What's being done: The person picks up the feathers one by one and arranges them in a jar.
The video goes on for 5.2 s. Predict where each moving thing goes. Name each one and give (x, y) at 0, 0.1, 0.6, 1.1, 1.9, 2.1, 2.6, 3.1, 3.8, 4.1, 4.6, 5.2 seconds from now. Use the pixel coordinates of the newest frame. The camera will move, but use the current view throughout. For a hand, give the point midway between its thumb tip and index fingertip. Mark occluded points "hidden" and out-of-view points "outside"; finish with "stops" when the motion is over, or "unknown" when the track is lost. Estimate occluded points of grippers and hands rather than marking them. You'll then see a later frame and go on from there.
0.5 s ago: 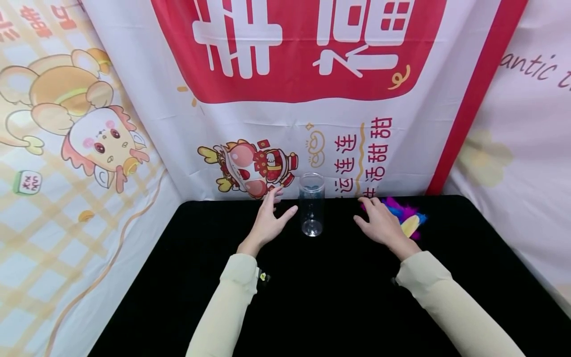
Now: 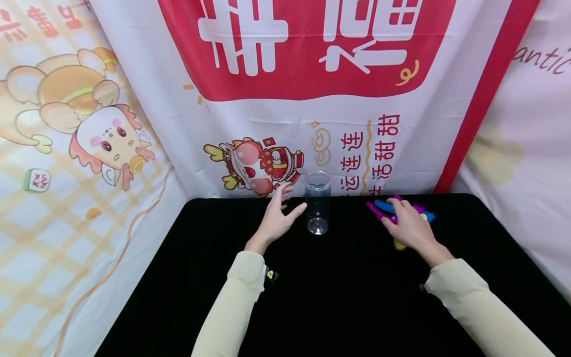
yellow feather: (401, 244) (401, 244) (401, 244) (401, 244) (401, 244) (401, 244) (401, 244) (411, 227) (407, 225) stops
left hand: (293, 192) (294, 192) (295, 190) (300, 188) (306, 188) (308, 188) (309, 187) (311, 186) (311, 186) (310, 186) (311, 185) (315, 184)
right hand: (380, 208) (385, 209) (400, 214) (411, 218) (420, 228) (421, 231) (420, 228) (416, 229) (409, 232) (405, 230) (400, 227) (396, 225)

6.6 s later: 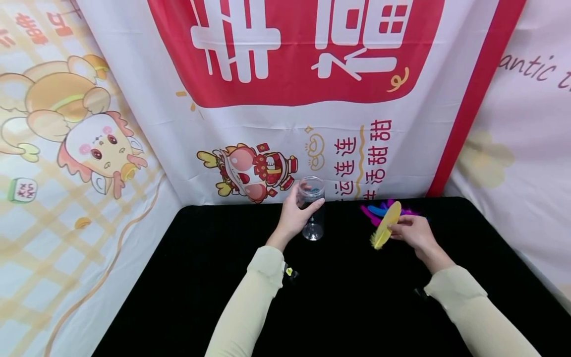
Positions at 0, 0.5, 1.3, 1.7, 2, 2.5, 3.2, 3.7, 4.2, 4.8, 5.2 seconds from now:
yellow feather: (386, 224) (384, 221) (379, 215) (376, 212) (373, 207) (367, 199) (361, 189) (356, 182) (351, 176) (344, 169) (341, 163)
right hand: (384, 223) (381, 219) (376, 214) (373, 209) (371, 204) (365, 196) (358, 186) (354, 181) (347, 174) (340, 167) (338, 163)

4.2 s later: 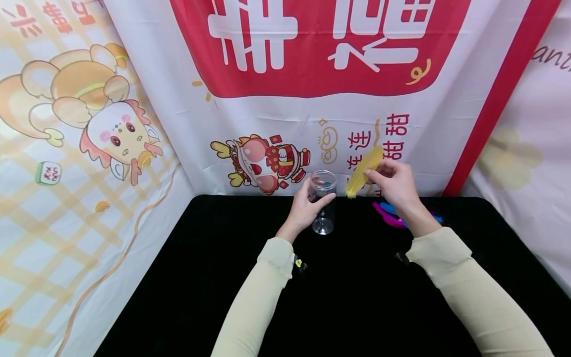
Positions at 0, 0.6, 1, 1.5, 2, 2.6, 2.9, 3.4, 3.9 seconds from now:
yellow feather: (364, 172) (358, 164) (355, 158) (352, 158) (346, 161) (339, 167) (337, 169) (332, 170) (329, 169)
right hand: (360, 169) (353, 162) (351, 158) (349, 157) (344, 162) (337, 168) (334, 169) (328, 168) (326, 168)

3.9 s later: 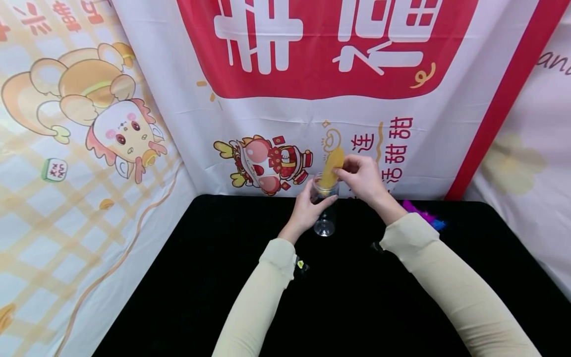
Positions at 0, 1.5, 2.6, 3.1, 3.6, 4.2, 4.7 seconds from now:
yellow feather: (332, 171) (324, 215) stops
right hand: (330, 169) (326, 171) (338, 176) (349, 180) (355, 184) (369, 186) (378, 189)

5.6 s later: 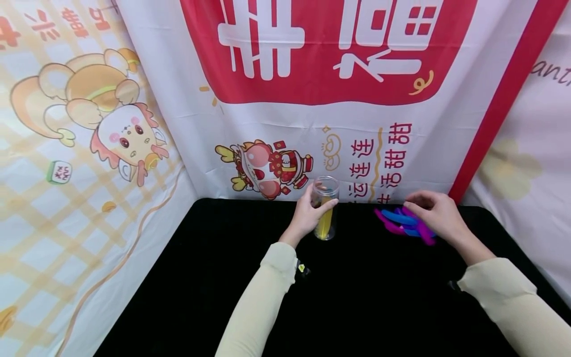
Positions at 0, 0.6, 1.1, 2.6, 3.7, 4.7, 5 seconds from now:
right hand: (399, 203) (412, 207) (417, 211) (425, 224) (426, 227) (418, 234) (419, 232)

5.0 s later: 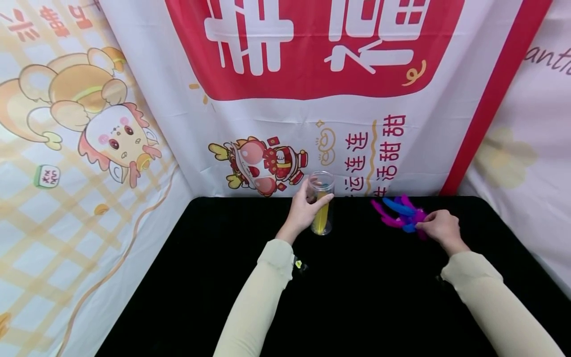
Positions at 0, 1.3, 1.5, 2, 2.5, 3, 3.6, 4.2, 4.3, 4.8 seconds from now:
magenta feather: (420, 223) (427, 226) (428, 226) (426, 226) (420, 223) (415, 220) (409, 216) (403, 210) (402, 209) (398, 204)
right hand: (414, 225) (420, 222) (419, 222) (417, 221) (413, 217) (410, 215) (405, 212) (399, 206) (399, 206) (395, 201)

